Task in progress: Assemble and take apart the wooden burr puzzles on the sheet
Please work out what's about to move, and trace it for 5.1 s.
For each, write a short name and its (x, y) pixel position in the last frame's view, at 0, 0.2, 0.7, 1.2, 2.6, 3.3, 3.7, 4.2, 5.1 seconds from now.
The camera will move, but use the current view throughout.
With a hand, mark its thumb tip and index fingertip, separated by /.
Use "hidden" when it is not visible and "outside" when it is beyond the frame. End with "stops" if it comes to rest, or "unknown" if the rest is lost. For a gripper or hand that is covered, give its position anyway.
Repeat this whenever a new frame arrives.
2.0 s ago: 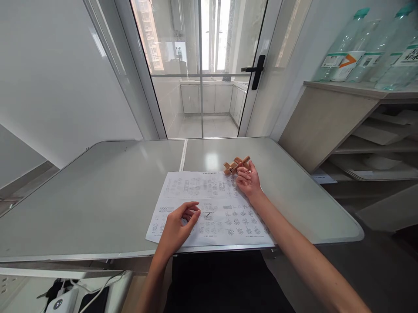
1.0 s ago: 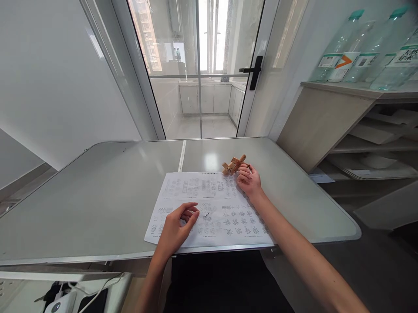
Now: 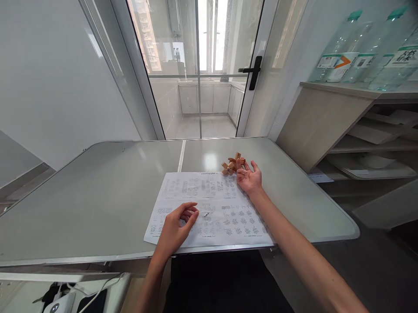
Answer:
dark wooden burr puzzle: (238, 163) (237, 162) (241, 162) (229, 177) (199, 215) (199, 215) (198, 215) (199, 210) hidden
left hand: (199, 212)/(199, 206) (199, 212)/(199, 206) (199, 212)/(198, 206) (199, 212)/(199, 206) (209, 232)/(201, 201) (212, 240)/(201, 200) (209, 234)/(205, 206) (205, 223)/(203, 207) (189, 205)/(178, 193)
right hand: (249, 162)/(245, 160) (249, 161)/(246, 160) (250, 161)/(251, 166) (232, 167)/(240, 177) (210, 214)/(203, 210) (207, 214)/(203, 209) (206, 211)/(202, 207) (205, 207)/(202, 203) (209, 185)/(209, 185)

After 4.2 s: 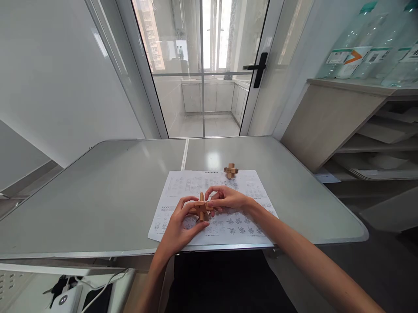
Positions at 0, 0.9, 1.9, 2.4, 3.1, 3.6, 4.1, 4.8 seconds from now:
dark wooden piece with closed slot: hidden (208, 190) (206, 214) (205, 215) (203, 213) stops
dark wooden piece with notched slot: hidden (204, 187) (214, 213) (213, 212) (209, 211) (209, 209) (209, 207) (209, 205)
left hand: (208, 222)/(206, 205) (192, 203)/(181, 191) (211, 231)/(197, 191) (209, 230)/(198, 194) (208, 227)/(196, 195) stops
right hand: (208, 205)/(206, 201) (213, 184)/(213, 183) (212, 210)/(209, 207) (210, 208)/(208, 206) (210, 206)/(210, 205) (210, 203)/(210, 203) (211, 201)/(211, 199) (212, 197)/(213, 196)

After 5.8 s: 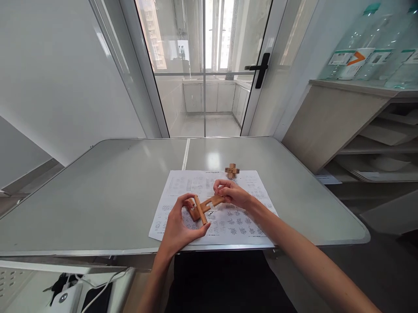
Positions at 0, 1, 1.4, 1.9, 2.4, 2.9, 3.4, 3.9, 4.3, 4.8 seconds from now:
small light wooden burr puzzle: (232, 171) (232, 171) (232, 171) (232, 171) (232, 171) (232, 171) (232, 169) (224, 172) (206, 199) (202, 206)
dark wooden piece with C-shaped notch: (194, 213) (190, 209) (191, 208) (179, 205) (175, 198) stops
dark wooden piece with closed slot: (201, 210) (196, 204) (197, 205) (188, 194) (187, 188) stops
dark wooden piece with notched slot: (212, 202) (203, 197) (199, 195) (193, 184) stops
left hand: (206, 223)/(195, 197) (202, 213)/(190, 193) (201, 214)/(192, 193) (190, 205)/(184, 194) (208, 221)/(210, 205) (205, 217)/(207, 206) (204, 215)/(207, 207) (204, 214)/(206, 207) (207, 215)/(199, 193) (209, 218)/(202, 197)
right hand: (218, 193)/(219, 192) (212, 200)/(207, 197) (211, 199)/(207, 200) (214, 201)/(206, 204) (215, 190)/(212, 189) (224, 175)/(227, 166) (229, 174)/(235, 168) (224, 172)/(227, 171) (211, 196)/(211, 195) (210, 205)/(206, 203)

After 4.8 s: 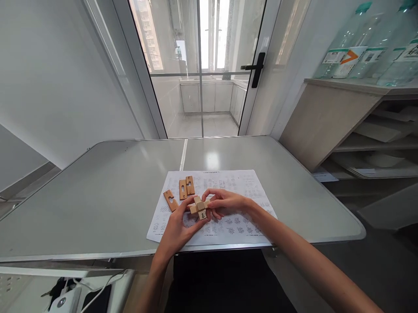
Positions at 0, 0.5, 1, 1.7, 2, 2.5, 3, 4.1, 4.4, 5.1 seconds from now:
small light wooden burr puzzle: (199, 207) (199, 208) (199, 208) (196, 210) (195, 208) (194, 207) (196, 207) (188, 206) (189, 205) hidden
left hand: (207, 219)/(199, 198) (205, 218)/(195, 199) (206, 220)/(197, 208) (204, 216)/(191, 202) (203, 213)/(190, 204) (201, 213)/(186, 203) (204, 214)/(188, 202) (181, 201)/(182, 197) (188, 204)/(184, 197) (194, 207)/(192, 199)
right hand: (207, 205)/(204, 204) (205, 206)/(204, 206) (205, 204)/(199, 198) (205, 211)/(204, 208) (204, 209)/(205, 207) (201, 208)/(203, 207) (203, 208)/(206, 206) (195, 212)/(192, 207) (195, 213)/(197, 207) (195, 203)/(197, 198)

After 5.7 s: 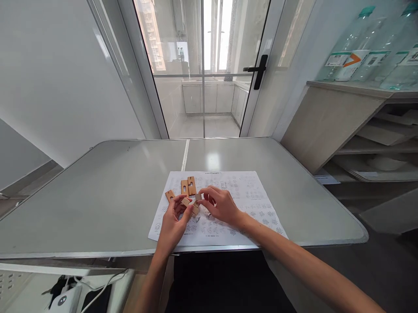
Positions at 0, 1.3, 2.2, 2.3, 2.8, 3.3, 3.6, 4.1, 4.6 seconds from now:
light wooden notched piece: (199, 197) (204, 184) stops
light wooden notched piece: (186, 203) (188, 203) (195, 204) (196, 204) (197, 187) (200, 188) (194, 193) stops
light wooden notched piece: (195, 210) (195, 213) (204, 209) (205, 209) (210, 207) (210, 205) (202, 205) (199, 202) (199, 202)
left hand: (193, 205)/(187, 197) (192, 204)/(186, 196) (199, 211)/(193, 200) (198, 210)/(192, 200) (199, 211)/(194, 202) (209, 223)/(216, 215) (206, 216)/(205, 204) (204, 213)/(199, 219) (204, 214)/(199, 220)
right hand: (199, 201)/(199, 197) (197, 202)/(200, 206) (198, 198)/(207, 201) (199, 197)/(207, 200) (203, 189)/(208, 191) (203, 189)/(205, 191) (200, 195)/(200, 196) (201, 190)/(204, 197) (204, 195)/(211, 202)

